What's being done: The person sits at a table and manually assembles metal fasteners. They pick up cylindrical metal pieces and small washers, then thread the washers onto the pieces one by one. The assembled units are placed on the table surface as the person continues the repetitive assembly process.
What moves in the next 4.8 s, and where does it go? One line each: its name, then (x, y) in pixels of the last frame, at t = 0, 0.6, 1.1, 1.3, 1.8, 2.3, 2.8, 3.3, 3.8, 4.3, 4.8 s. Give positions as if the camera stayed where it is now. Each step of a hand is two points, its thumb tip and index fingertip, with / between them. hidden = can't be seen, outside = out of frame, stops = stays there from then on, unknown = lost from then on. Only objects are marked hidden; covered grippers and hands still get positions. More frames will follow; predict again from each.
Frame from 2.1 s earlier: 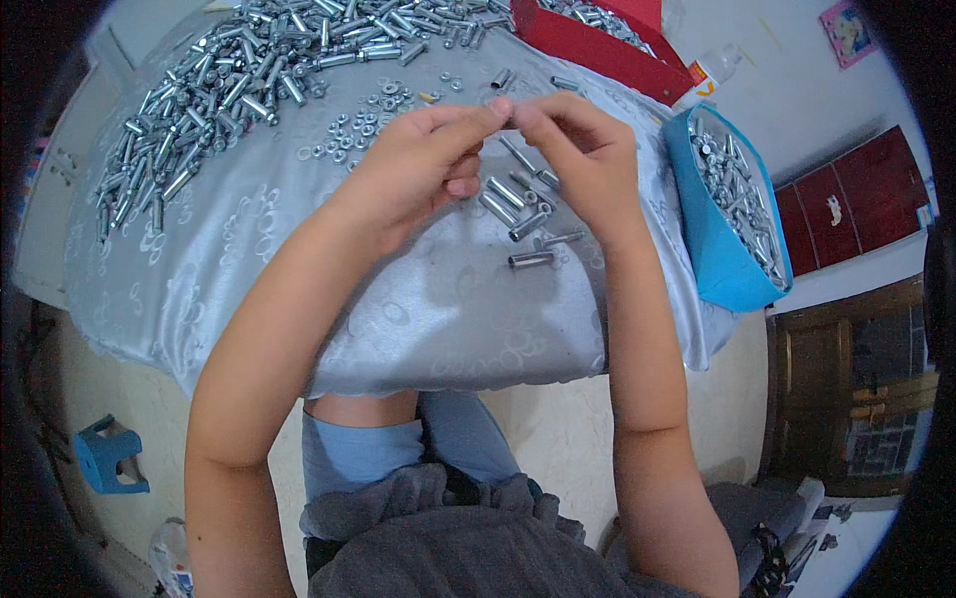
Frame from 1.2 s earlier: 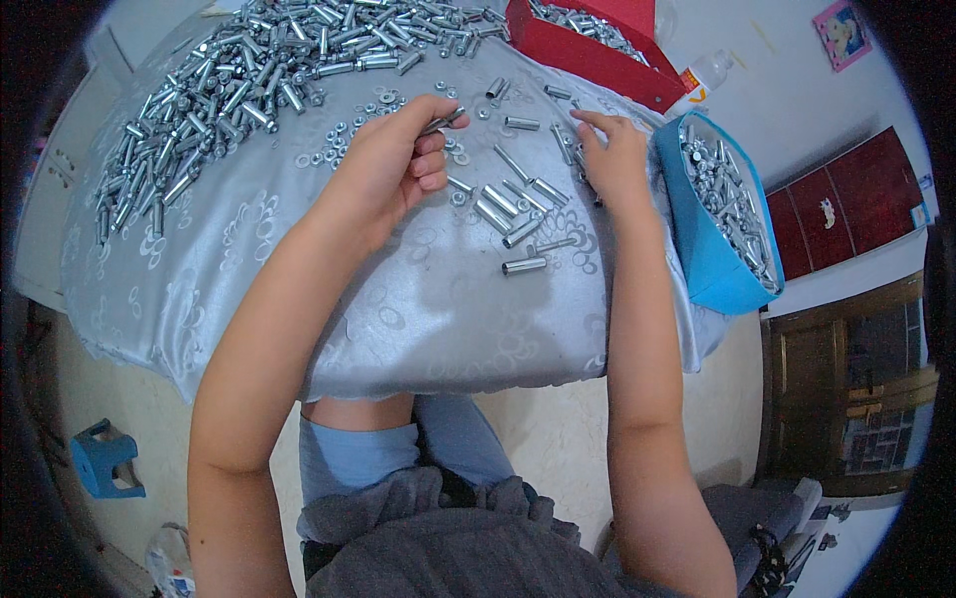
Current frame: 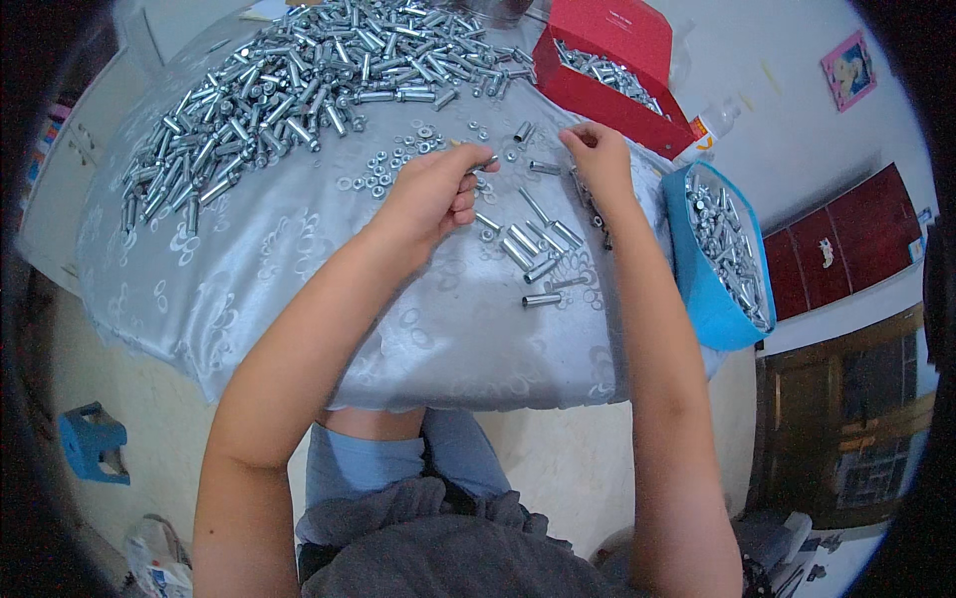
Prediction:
assembled metal sleeve anchor: (482, 163) (502, 182) (504, 189) (493, 181) (467, 162) (474, 174) (504, 189) (519, 201) (512, 207) (518, 213) (510, 180)
small hex nut: (487, 236) (487, 236) (487, 236) (487, 236) (483, 229) (505, 189) (520, 186) (531, 199) (524, 208) (530, 214) (526, 184)
left hand: (488, 151)/(497, 171) (501, 168)/(499, 191) (512, 173)/(498, 195) (523, 180)/(512, 203) (482, 142)/(486, 163) (490, 154)/(491, 174) (507, 173)/(496, 197) (526, 184)/(507, 206) (516, 196)/(506, 210) (523, 191)/(515, 221) (515, 157)/(509, 173)
right hand: (563, 136)/(568, 133) (523, 191)/(521, 177) (521, 194)/(524, 182) (527, 195)/(528, 181) (498, 242)/(493, 224) (507, 208)/(510, 190) (526, 192)/(523, 177) (536, 200)/(524, 195) (530, 209)/(527, 206) (537, 209)/(528, 192) (524, 201)/(529, 174)

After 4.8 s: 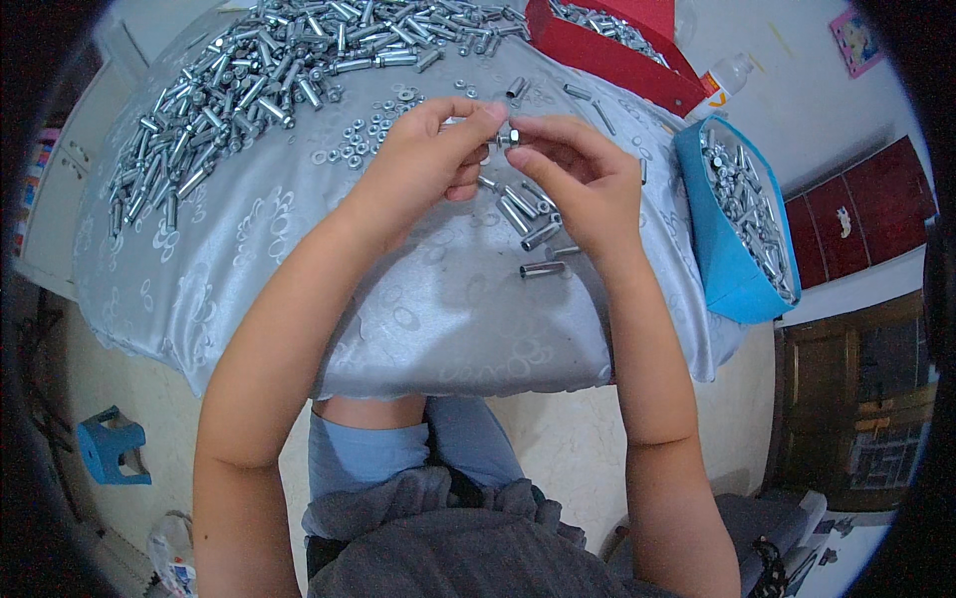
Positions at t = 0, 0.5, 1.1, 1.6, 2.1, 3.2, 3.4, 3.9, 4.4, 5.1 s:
assembled metal sleeve anchor: (497, 135) (494, 145) (495, 152) (500, 163) (502, 167) hidden hidden hidden hidden hidden
hollow metal anchor sleeve: hidden hidden hidden hidden hidden hidden hidden (476, 45) (508, 83) (531, 139)
small hex nut: (514, 136) (515, 150) (514, 155) (516, 164) (517, 173) hidden hidden hidden hidden hidden
left hand: (500, 107)/(498, 127) (498, 107)/(497, 125) (500, 114)/(496, 131) (510, 126)/(502, 140) (507, 132)/(505, 139) (461, 28)/(470, 24) (459, 35)/(466, 30) (475, 54)/(460, 38) (509, 93)/(500, 80) (369, 108)/(372, 87)
right hand: (515, 157)/(519, 126) (509, 170)/(523, 139) (513, 174)/(522, 148) (506, 183)/(517, 186) (504, 179)/(518, 180) (537, 137)/(533, 150) (533, 138)/(528, 151) (544, 129)/(536, 140) (551, 119)/(541, 113) (531, 151)/(532, 127)

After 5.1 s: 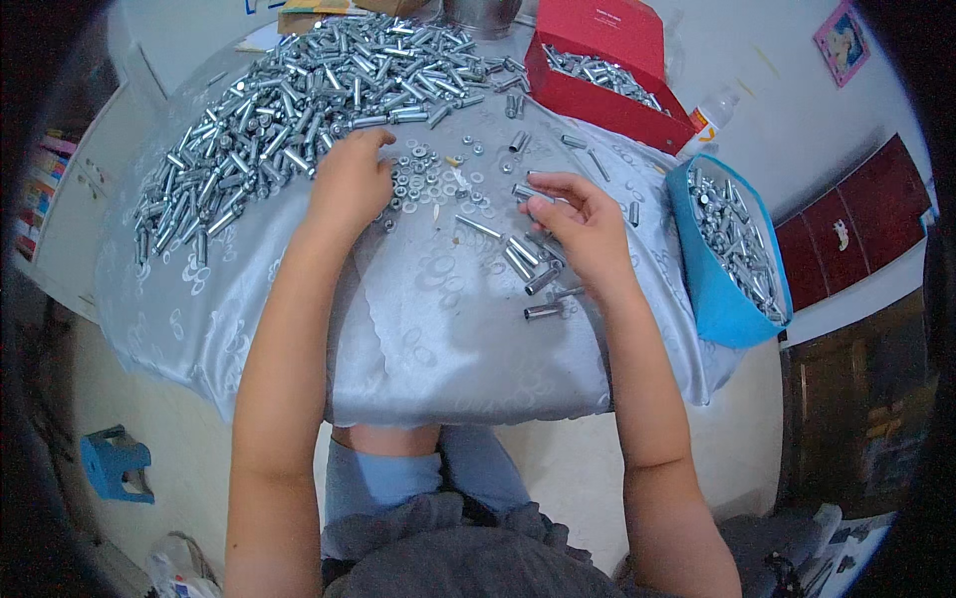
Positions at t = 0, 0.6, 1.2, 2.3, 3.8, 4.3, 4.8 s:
hollow metal anchor sleeve: (532, 193) (532, 196) hidden (516, 178) (400, 147) (406, 152) (418, 157)
thin threaded bolt: (478, 226) (491, 234) (483, 160) hidden hidden hidden hidden
left hand: (385, 161)/(387, 141) (478, 223)/(482, 213) (478, 156)/(480, 154) (514, 177)/(508, 201) (440, 129)/(441, 144) (449, 132)/(443, 158) (461, 141)/(453, 166)

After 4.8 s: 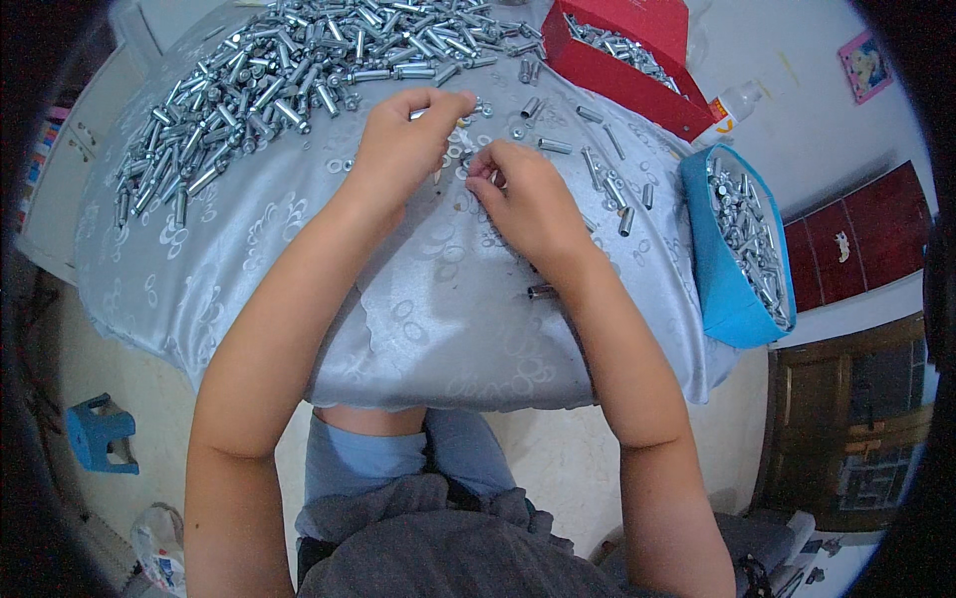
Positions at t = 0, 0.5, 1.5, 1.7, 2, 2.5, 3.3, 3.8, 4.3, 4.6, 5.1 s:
hollow metal anchor sleeve: (421, 114) (475, 141) (478, 141) (487, 150) (506, 143) (498, 149) (409, 118) (372, 108) (478, 156) (438, 110) (408, 102)
flat metal washer: (468, 178) (497, 135) (498, 135) (508, 138) (522, 141) hidden hidden hidden hidden hidden hidden
bunch of nuts and washers: (456, 145) (456, 145) (456, 145) (456, 145) (456, 145) (456, 145) (456, 145) (410, 139) (473, 203) stops
left hand: (471, 99)/(460, 126) (485, 124)/(478, 148) (495, 116)/(493, 139) (504, 119)/(508, 146) (515, 126)/(522, 152) (513, 129)/(499, 152) (416, 66)/(411, 85) (407, 95)/(391, 102) (517, 157)/(508, 168) (455, 91)/(456, 102) (420, 76)/(432, 90)
right hand: (477, 178)/(482, 167) (506, 138)/(508, 121) (505, 147)/(508, 130) (497, 157)/(505, 133) (563, 120)/(563, 102) (615, 154)/(615, 150) (642, 135)/(641, 131) (613, 131)/(611, 130) (589, 132)/(586, 124) (533, 153)/(527, 143) (498, 171)/(490, 159)

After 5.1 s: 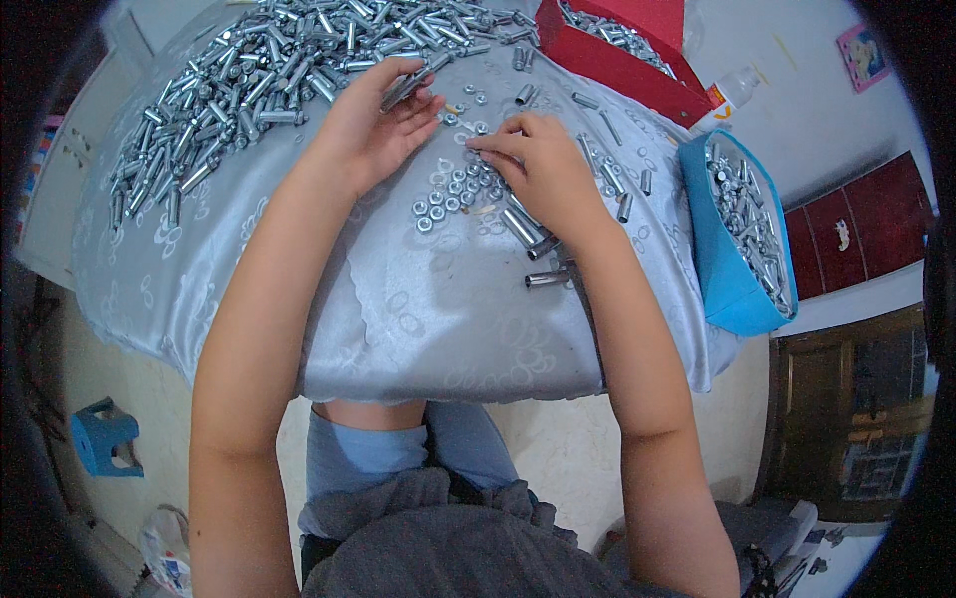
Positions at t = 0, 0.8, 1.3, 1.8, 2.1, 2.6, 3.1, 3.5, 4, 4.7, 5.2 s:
hollow metal anchor sleeve: (400, 91) (421, 96) (452, 111) (475, 127) (464, 127) (464, 123) (445, 102) (447, 103) (445, 108) (438, 103) (470, 119)
small hex nut: hidden hidden hidden hidden hidden hidden hidden hidden hidden (474, 136) (504, 117)
left hand: (412, 64)/(424, 78) (433, 68)/(445, 85) (465, 91)/(462, 112) (486, 109)/(484, 129) (479, 106)/(485, 124) (475, 98)/(476, 122) (454, 80)/(463, 98) (458, 82)/(469, 99) (459, 88)/(464, 108) (457, 86)/(462, 106) (480, 102)/(489, 120)
right hand: (494, 159)/(486, 147) (491, 169)/(497, 157) (502, 137)/(503, 128) (507, 125)/(499, 116) (506, 126)/(502, 121) (503, 131)/(503, 123) (483, 177)/(493, 168) (486, 176)/(490, 165) (485, 175)/(486, 160) (482, 151)/(490, 135) (507, 122)/(515, 99)

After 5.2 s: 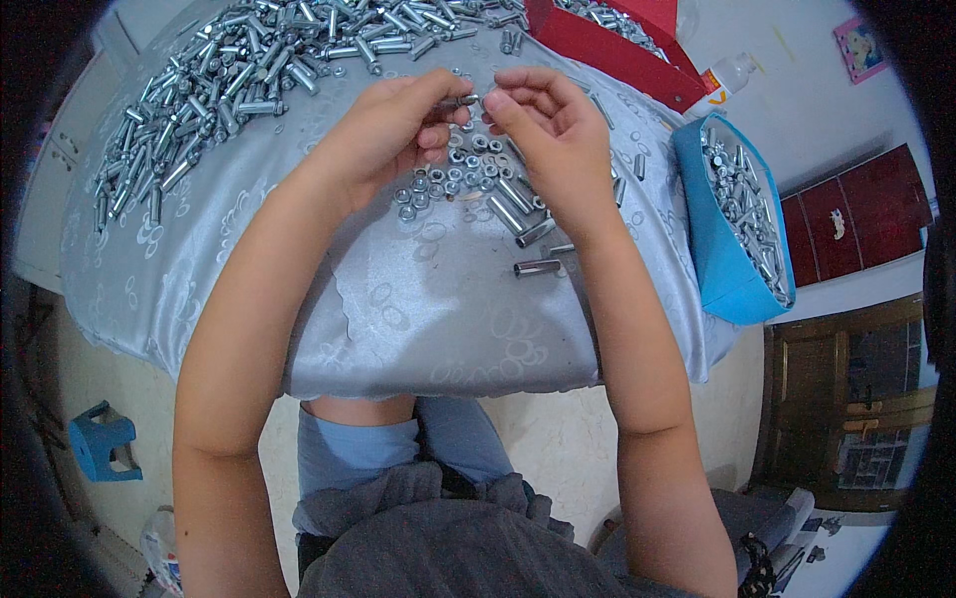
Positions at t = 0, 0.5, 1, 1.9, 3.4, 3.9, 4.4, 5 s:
hollow metal anchor sleeve: (451, 102) (449, 104) (459, 105) (450, 95) (450, 104) (456, 107) (472, 117) (471, 119)
small hex nut: (487, 99) (477, 99) (488, 96) (481, 92) (476, 109) (480, 113) (488, 125) (488, 126)
left hand: (461, 84)/(471, 102) (462, 83)/(472, 103) (469, 82)/(472, 106) (454, 66)/(465, 95) (453, 64)/(453, 93) (464, 68)/(457, 98) (472, 77)/(470, 108) (480, 76)/(476, 105)
right hand: (490, 103)/(498, 80) (485, 110)/(491, 87) (493, 107)/(503, 83) (485, 114)/(485, 86) (485, 126)/(499, 102) (489, 126)/(497, 118) (486, 131)/(497, 143) (487, 118)/(493, 154)

